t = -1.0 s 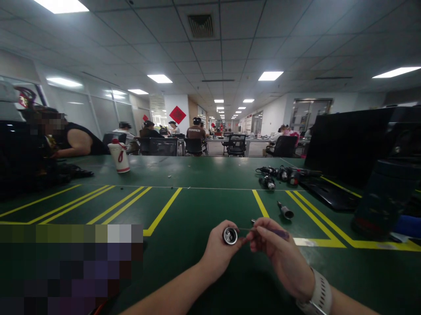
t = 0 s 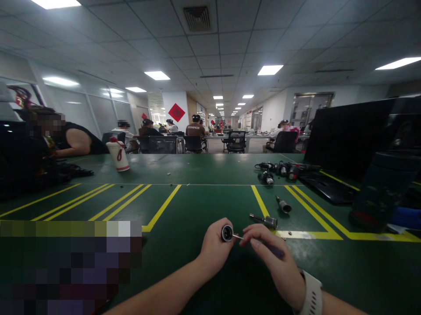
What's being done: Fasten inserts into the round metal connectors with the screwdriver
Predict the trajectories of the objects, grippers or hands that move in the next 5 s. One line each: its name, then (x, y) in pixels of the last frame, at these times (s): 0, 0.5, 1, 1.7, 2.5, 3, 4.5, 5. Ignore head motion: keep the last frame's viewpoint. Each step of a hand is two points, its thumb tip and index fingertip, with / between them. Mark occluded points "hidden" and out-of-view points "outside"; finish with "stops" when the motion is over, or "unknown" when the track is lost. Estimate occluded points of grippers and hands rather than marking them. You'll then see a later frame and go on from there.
round metal connector: (227, 233) (233, 243) (233, 243) (231, 240) (231, 240) (230, 238) (232, 241) (235, 243)
purple-handled screwdriver: (262, 244) (263, 240) (264, 250) (262, 248) (262, 246) (262, 242) (264, 249) (269, 250)
left hand: (236, 237)/(232, 239) (236, 242)/(238, 248) (239, 245)/(239, 249) (235, 242)/(236, 247) (234, 242)/(235, 247) (238, 241)/(235, 244) (238, 243)/(237, 247) (240, 245)/(240, 249)
right hand: (251, 238)/(245, 248) (251, 231)/(246, 243) (244, 240)/(241, 250) (244, 242)/(241, 246) (242, 241)/(239, 244) (244, 239)/(241, 241) (243, 241)/(240, 251) (248, 242)/(245, 251)

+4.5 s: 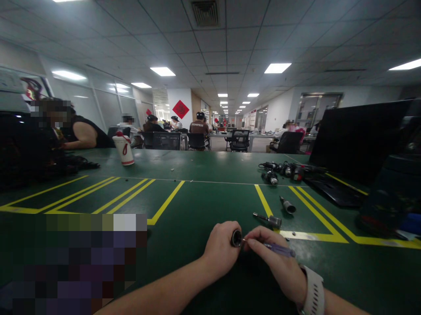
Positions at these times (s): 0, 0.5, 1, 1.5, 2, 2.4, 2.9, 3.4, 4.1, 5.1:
right hand: (248, 238)/(245, 248) (253, 239)/(249, 248) (250, 240)/(247, 247) (253, 239)/(249, 244) (249, 242)/(245, 246) (252, 241)/(248, 247) (251, 241)/(248, 248) (252, 242)/(249, 248) (253, 246)/(250, 254) (253, 247)/(250, 255)

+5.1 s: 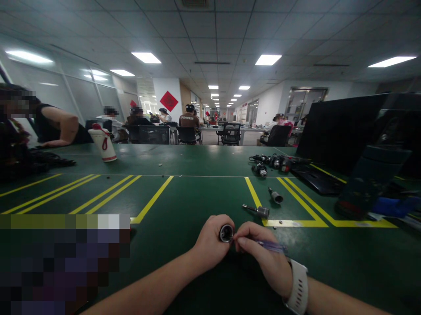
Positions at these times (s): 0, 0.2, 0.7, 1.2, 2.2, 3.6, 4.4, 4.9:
purple-handled screwdriver: (261, 244) (262, 244) (260, 244) (257, 248) (261, 247) (260, 233) (263, 240) (257, 241)
right hand: (240, 240)/(237, 248) (242, 238)/(239, 246) (239, 240)/(236, 247) (236, 242)/(233, 248) (241, 242)/(238, 245) (241, 231)/(240, 234) (242, 237)/(240, 240) (239, 238)/(236, 242)

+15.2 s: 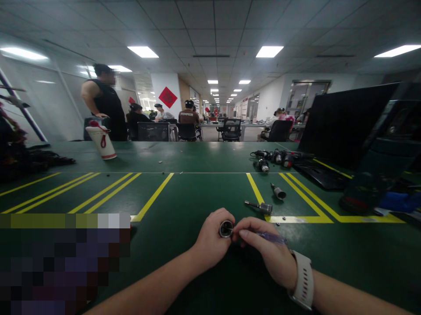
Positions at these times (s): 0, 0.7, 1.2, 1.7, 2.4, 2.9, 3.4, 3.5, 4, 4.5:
purple-handled screwdriver: (259, 234) (258, 237) (258, 239) (257, 242) (254, 244) (255, 237) (256, 232) (258, 232) (259, 236) (257, 245)
right hand: (240, 232)/(233, 236) (239, 233)/(232, 237) (239, 235)/(232, 239) (238, 236)/(231, 239) (235, 238)/(225, 239) (234, 233)/(227, 235) (237, 230)/(231, 234) (238, 230)/(232, 234) (240, 232)/(234, 238) (238, 236)/(230, 241)

